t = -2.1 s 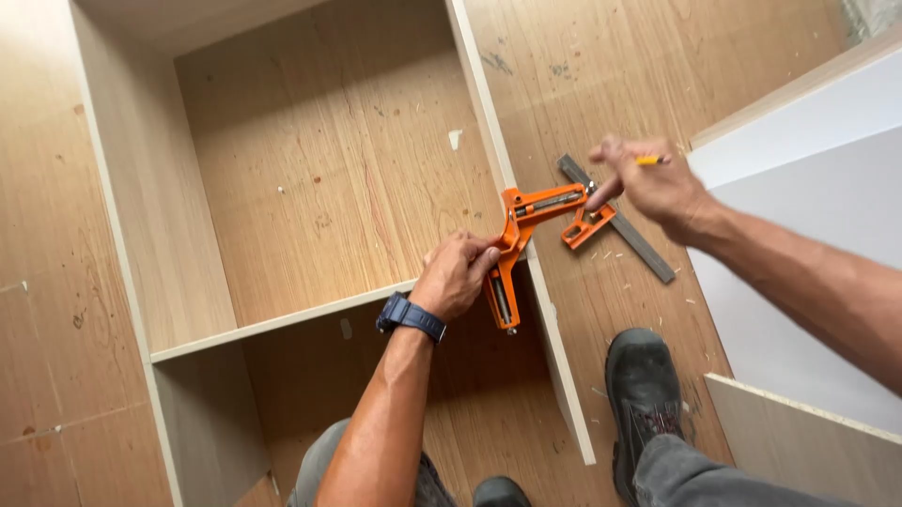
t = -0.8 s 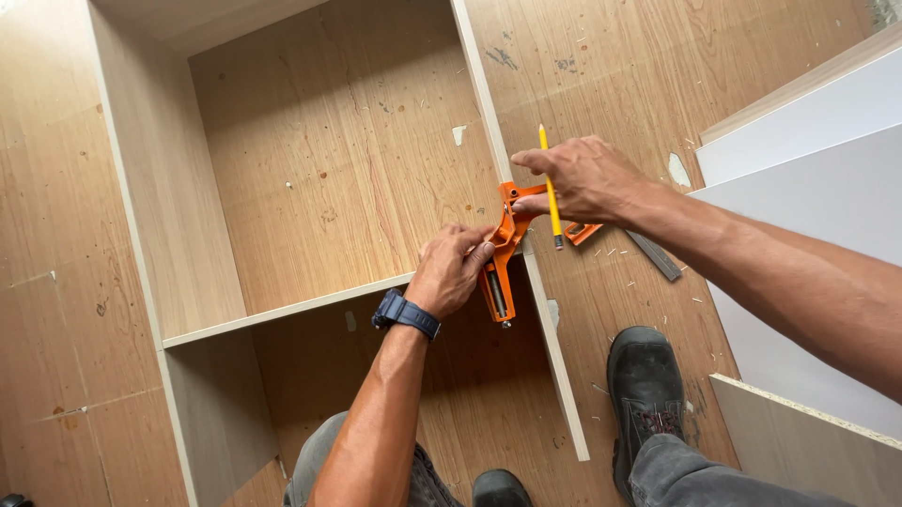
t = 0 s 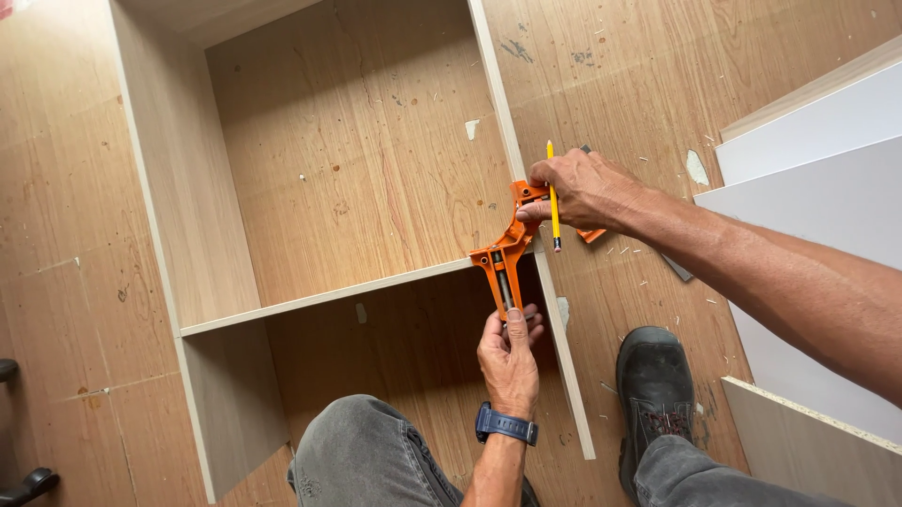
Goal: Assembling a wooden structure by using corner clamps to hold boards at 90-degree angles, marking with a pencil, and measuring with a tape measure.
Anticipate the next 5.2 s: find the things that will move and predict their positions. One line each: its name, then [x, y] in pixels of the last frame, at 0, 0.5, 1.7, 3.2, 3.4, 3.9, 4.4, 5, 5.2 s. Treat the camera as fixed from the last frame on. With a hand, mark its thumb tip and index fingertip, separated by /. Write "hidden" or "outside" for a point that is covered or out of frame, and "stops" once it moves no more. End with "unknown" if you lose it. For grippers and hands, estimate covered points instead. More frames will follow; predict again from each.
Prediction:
left hand: [516, 309]/[523, 303] [492, 315]/[504, 313] [520, 324]/[504, 316] [536, 313]/[511, 347] [539, 320]/[504, 353] [535, 315]/[498, 351] [469, 279]/[469, 246] [464, 266]/[480, 252] [467, 268]/[483, 253]

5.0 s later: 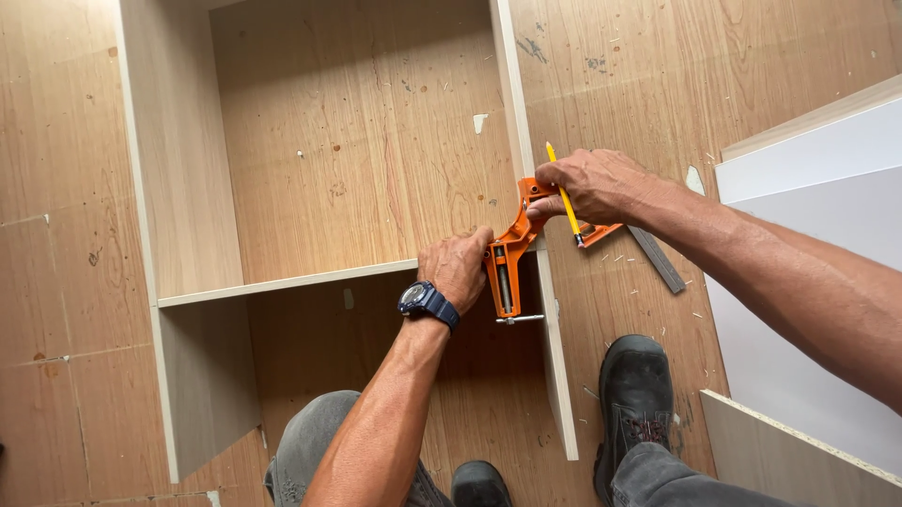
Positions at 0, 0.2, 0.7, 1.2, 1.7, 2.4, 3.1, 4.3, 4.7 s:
yellow pencil: [565, 196] [565, 196] [571, 197] [615, 190] [662, 202] [656, 209] [667, 166] [661, 206] [652, 208]
left hand: [469, 260]/[486, 248] [471, 262]/[489, 249] [535, 252]/[512, 241] [549, 260]/[515, 244] [559, 272]/[508, 229] [557, 273]/[508, 231] [558, 272]/[507, 231] [545, 268]/[515, 235] [527, 263]/[516, 223]
right hand: [528, 213]/[558, 201] [528, 212]/[558, 203] [534, 209]/[558, 203] [577, 207]/[567, 187] [611, 187]/[592, 181] [617, 234]/[603, 174] [600, 183]/[583, 184] [614, 187]/[607, 211] [611, 218]/[601, 201]

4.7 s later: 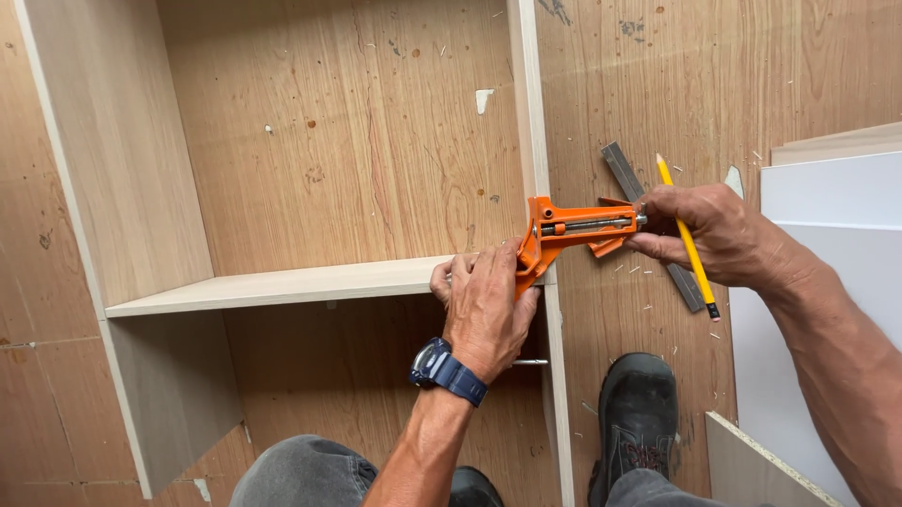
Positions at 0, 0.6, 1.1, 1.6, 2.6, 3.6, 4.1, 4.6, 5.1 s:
yellow pencil: [688, 238] [676, 224] [736, 221] [709, 232] [575, 324] stops
right hand: [635, 244]/[626, 221] [638, 219]/[654, 217] [662, 191]/[625, 209] [628, 218]/[608, 225] [536, 310]/[556, 293] [538, 306]/[554, 305] [538, 304]/[554, 303] [543, 309]/[549, 296] [543, 309]/[550, 295]

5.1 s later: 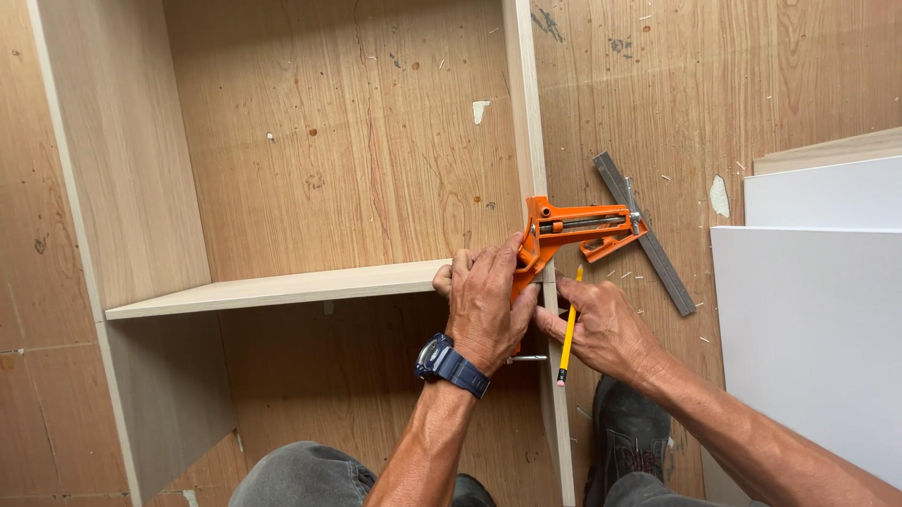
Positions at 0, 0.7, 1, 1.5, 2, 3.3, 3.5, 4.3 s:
yellow pencil: [569, 327] [587, 323] [587, 324] [586, 325] [665, 257] [598, 309] stops
left hand: [532, 292]/[522, 237] [566, 298]/[524, 240] [564, 300]/[524, 241] [566, 299]/[523, 240] [563, 299]/[521, 242] [535, 291]/[521, 240] stops
right hand: [537, 312]/[543, 299] [546, 325]/[546, 298] [547, 324]/[548, 303] [547, 321]/[552, 306] [614, 280]/[610, 236] [542, 309]/[560, 324] stops

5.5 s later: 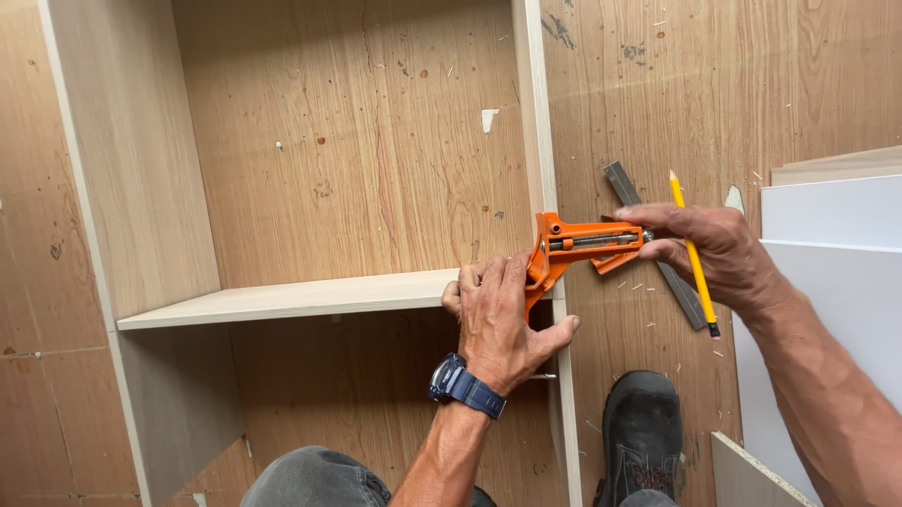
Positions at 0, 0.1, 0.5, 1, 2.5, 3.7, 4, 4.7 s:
yellow pencil: [693, 253] [687, 255] [728, 243] [694, 258] [710, 229] [669, 222] [662, 231] [671, 263]
right hand: [641, 255]/[625, 216] [644, 233]/[621, 216] [656, 206]/[618, 208] [642, 270]/[642, 212] [639, 184]/[607, 206] [652, 265]/[630, 195] [660, 267]/[636, 215] [656, 244]/[597, 219]

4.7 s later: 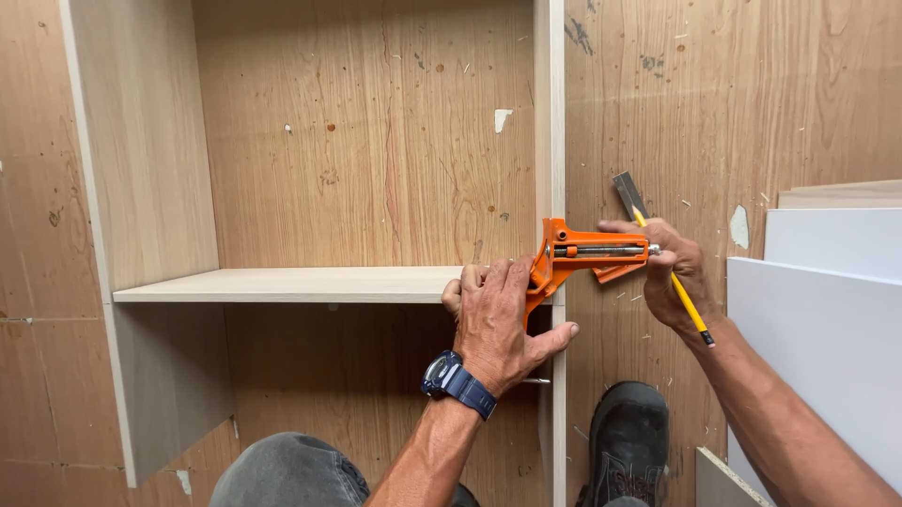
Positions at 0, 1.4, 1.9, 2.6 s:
yellow pencil: [674, 277] [610, 323] [619, 325] [580, 478]
left hand: [573, 333]/[537, 267] [565, 363]/[534, 263] [562, 360]/[532, 263] [371, 309]/[380, 266]
right hand: [661, 258]/[602, 228] [539, 312]/[554, 290] [549, 311]/[559, 292] [536, 472]/[559, 424]

